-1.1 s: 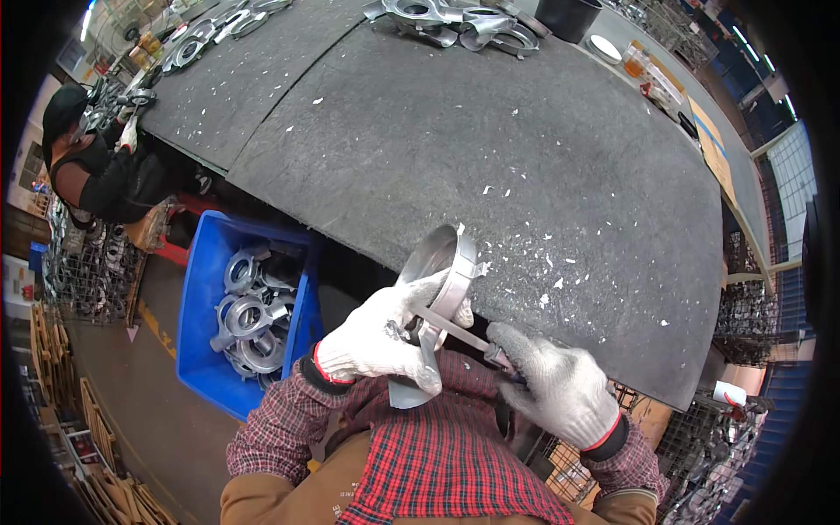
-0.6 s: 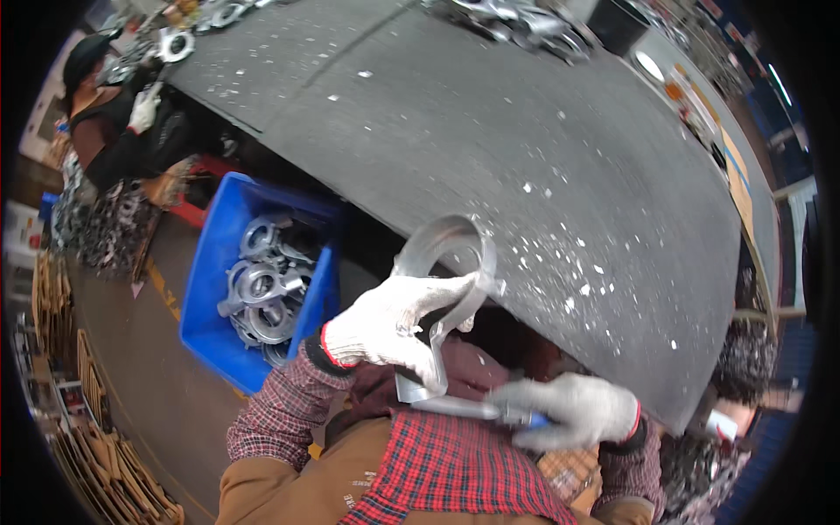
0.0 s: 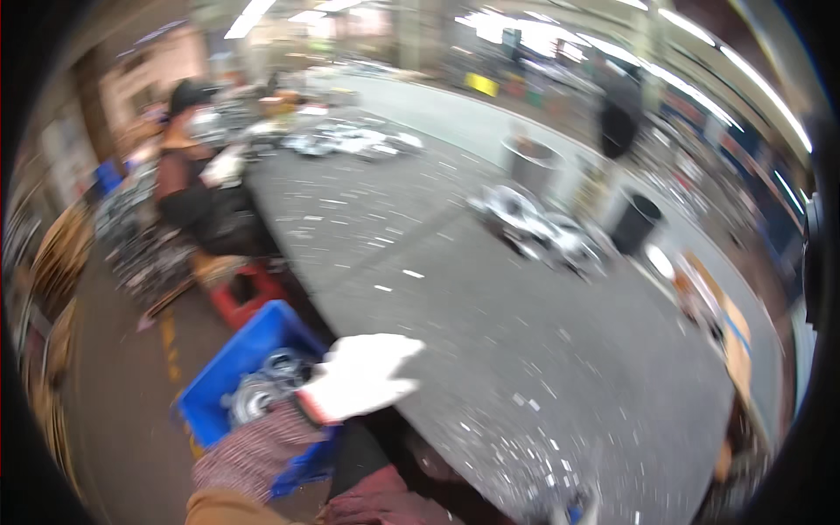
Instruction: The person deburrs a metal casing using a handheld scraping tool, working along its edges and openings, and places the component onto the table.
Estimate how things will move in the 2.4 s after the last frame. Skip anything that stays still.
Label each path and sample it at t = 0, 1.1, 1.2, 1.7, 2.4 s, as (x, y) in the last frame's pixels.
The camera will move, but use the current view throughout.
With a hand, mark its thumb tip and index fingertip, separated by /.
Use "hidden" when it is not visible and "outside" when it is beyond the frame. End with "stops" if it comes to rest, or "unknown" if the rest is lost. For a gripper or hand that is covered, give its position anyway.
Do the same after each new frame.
bunch of metal casings: (512, 218) (511, 228) (500, 245) (486, 262) (468, 263)
bunch of metal casings: (572, 247) (572, 247) (572, 247) (572, 247) (570, 278)
left hand: (409, 383)/(413, 346) (528, 261)/(512, 235) (545, 292)/(528, 261) (528, 274)/(528, 263) (555, 282)/(581, 259)
right hand: (554, 510)/(587, 483) (554, 514)/(593, 494) (565, 505)/(602, 491) (567, 500)/(606, 484) outside/(589, 515)

